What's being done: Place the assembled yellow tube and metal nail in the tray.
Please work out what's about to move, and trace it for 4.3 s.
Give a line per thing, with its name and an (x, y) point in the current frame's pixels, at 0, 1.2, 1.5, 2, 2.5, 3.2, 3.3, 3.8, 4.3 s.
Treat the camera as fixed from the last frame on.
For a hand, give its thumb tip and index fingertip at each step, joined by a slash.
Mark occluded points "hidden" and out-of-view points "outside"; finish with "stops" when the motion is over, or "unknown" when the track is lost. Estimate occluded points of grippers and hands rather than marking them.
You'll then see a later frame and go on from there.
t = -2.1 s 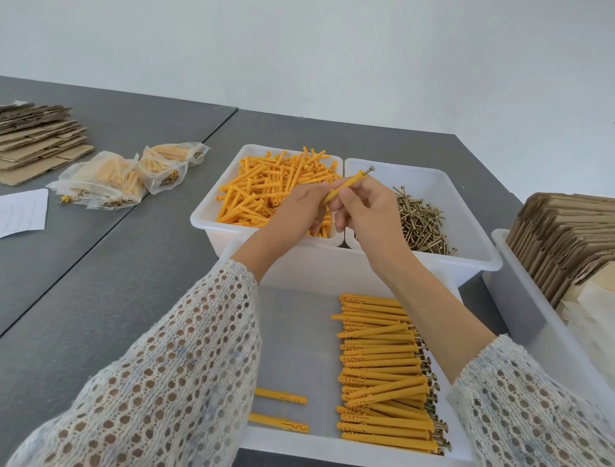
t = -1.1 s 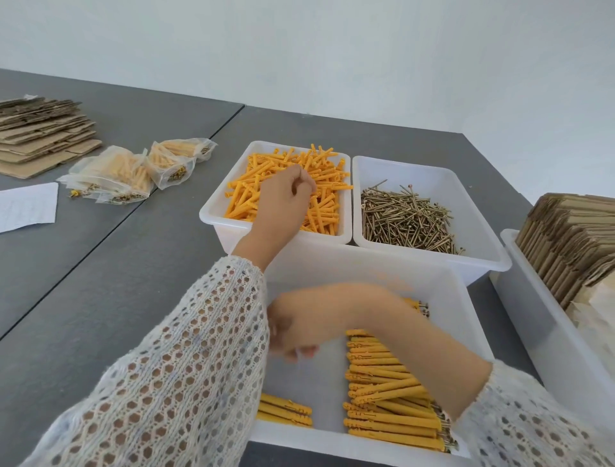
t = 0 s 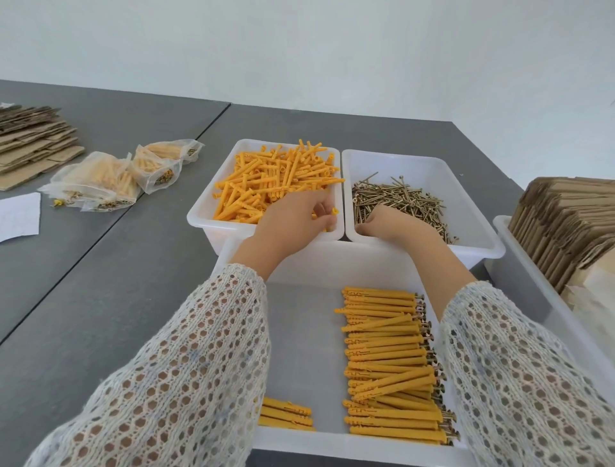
yellow plastic tube: (323, 214) (330, 197) (332, 203) (315, 193) (322, 182) (254, 341) (259, 346) (287, 371) (287, 371)
metal nail: hidden (369, 178) (368, 182) (346, 171) (324, 159) hidden hidden hidden hidden
left hand: (331, 216)/(329, 217) (333, 192)/(331, 197) (339, 199)/(333, 206) (331, 181)/(327, 196) (320, 168)/(338, 175) (284, 157)/(304, 166) (289, 159)/(306, 166) (295, 188)/(306, 180) (329, 215)/(326, 223)
right hand: (357, 228)/(376, 233) (401, 146)/(410, 175) (399, 151)/(406, 180) (332, 175)/(333, 207) (317, 188)/(316, 199) (257, 334)/(264, 334) (250, 348)/(250, 350) (313, 216)/(312, 234) (374, 227)/(378, 222)

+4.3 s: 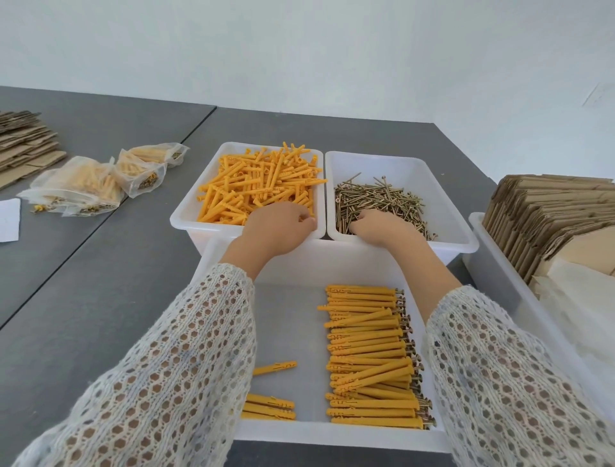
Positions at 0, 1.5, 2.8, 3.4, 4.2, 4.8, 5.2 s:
yellow plastic tube: (272, 368) (272, 368) (272, 368) (272, 368) (272, 368) (272, 368) (267, 388)
yellow plastic tube: hidden (305, 208) (309, 213) (299, 189) (280, 290) (261, 346) (265, 373)
metal nail: hidden (354, 192) (353, 194) (315, 157) (262, 251) hidden hidden
left hand: (311, 215)/(309, 222) (322, 206)/(316, 214) (328, 210)/(328, 213) (305, 178)/(311, 185) (253, 153)/(291, 169) (275, 168)/(293, 173) (280, 174)/(298, 177)
right hand: (356, 226)/(360, 221) (345, 170)/(331, 180) (340, 170)/(340, 186) (306, 185)/(310, 213) (281, 284)/(289, 292) (252, 328)/(264, 327) (247, 358)/(257, 347)

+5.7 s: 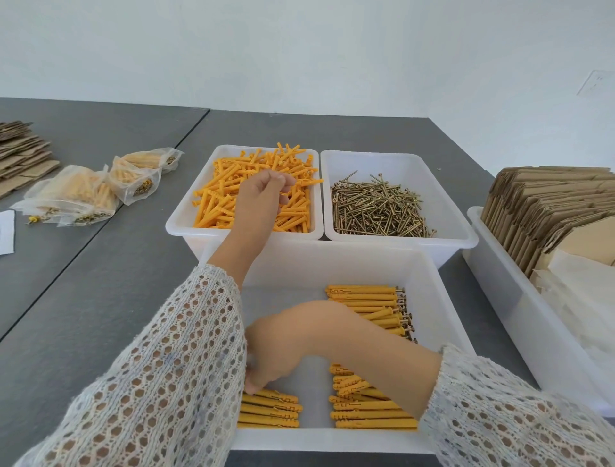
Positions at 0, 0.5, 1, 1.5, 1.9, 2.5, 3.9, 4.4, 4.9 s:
yellow plastic tube: hidden hidden hidden hidden (292, 206) (298, 205) (307, 199) stops
metal nail: hidden hidden hidden hidden hidden hidden (351, 193) (343, 170) (336, 166)
left hand: (276, 179)/(294, 182) (275, 191)/(292, 189) (293, 213)/(293, 225) (288, 214)/(292, 228) (292, 206)/(299, 195) (300, 205)/(310, 195) (307, 201)/(299, 216) stops
right hand: (248, 383)/(251, 368) (359, 190)/(354, 199) (359, 225)/(364, 233) (359, 228)/(363, 230) (356, 231)/(362, 230) (356, 229)/(358, 233) (356, 197)/(342, 195) (343, 180)/(341, 171) (336, 162)/(329, 167)

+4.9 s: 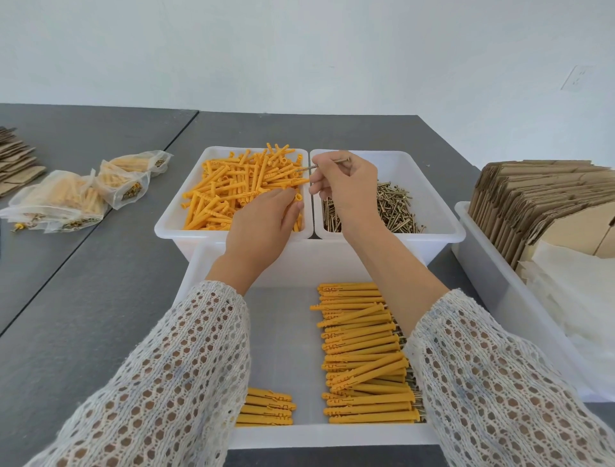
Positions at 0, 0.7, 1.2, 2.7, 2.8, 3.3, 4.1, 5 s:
metal nail: (324, 165) (318, 172) (314, 177) (307, 181) (308, 180) (293, 183) (295, 185) (305, 187)
left hand: (297, 199)/(286, 216) (296, 199)/(288, 214) (295, 201)/(287, 215) (296, 202)/(288, 217) (295, 202)/(289, 215) (284, 192)/(292, 205) (286, 199)/(290, 211) (286, 197)/(294, 213)
right hand: (323, 161)/(317, 166) (327, 151)/(311, 175) (322, 157)/(308, 179) (309, 166)/(302, 188) (306, 174)/(299, 192) (284, 188)/(291, 192) (290, 191)/(294, 197) (291, 190)/(294, 191)

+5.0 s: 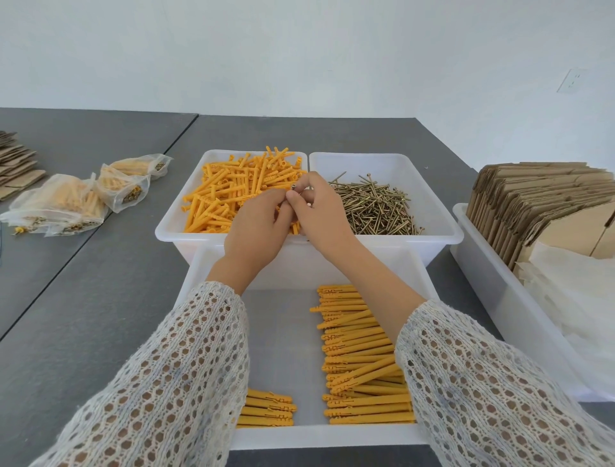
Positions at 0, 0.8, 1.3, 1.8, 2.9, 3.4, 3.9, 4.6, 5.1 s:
yellow plastic tube: (291, 200) (285, 224) hidden hidden (265, 290) stops
metal nail: (305, 190) (292, 184) hidden hidden hidden hidden hidden (230, 291) (230, 291)
yellow plastic tube: hidden hidden hidden hidden hidden hidden (271, 215) (266, 190) (256, 186)
left hand: (286, 199)/(293, 216) (252, 193)/(274, 190) (244, 193)/(267, 188) (246, 193)/(267, 190) (261, 197)/(275, 203) (279, 219)/(290, 231) (275, 216)/(290, 218) (252, 173)/(254, 173) (249, 165)/(268, 180)

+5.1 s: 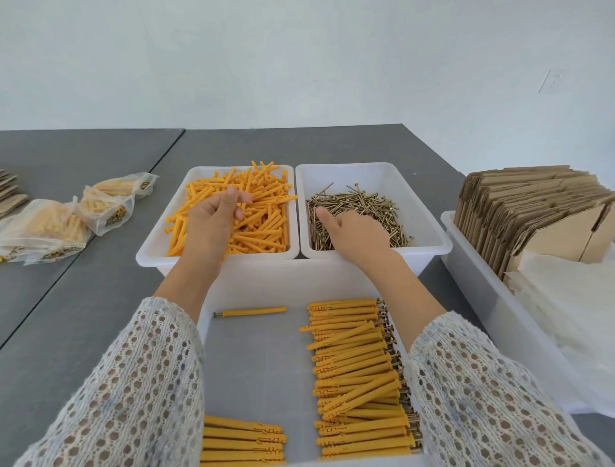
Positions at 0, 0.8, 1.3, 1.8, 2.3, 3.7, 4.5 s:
yellow plastic tube: (238, 205) (275, 230) (277, 230) (277, 223) (269, 206) hidden (254, 311)
metal nail: hidden (304, 220) (310, 219) (288, 216) (272, 185) hidden hidden
left hand: (230, 185)/(251, 199) (283, 221)/(290, 226) (281, 223)/(286, 221) (276, 222)/(288, 228) (264, 197)/(280, 200) (220, 185)/(242, 187) (269, 234)/(275, 243)
right hand: (319, 207)/(343, 239) (304, 208)/(314, 226) (312, 210)/(316, 219) (287, 223)/(277, 202) (263, 221)/(271, 236) (250, 312)/(237, 305) (346, 238)/(354, 239)

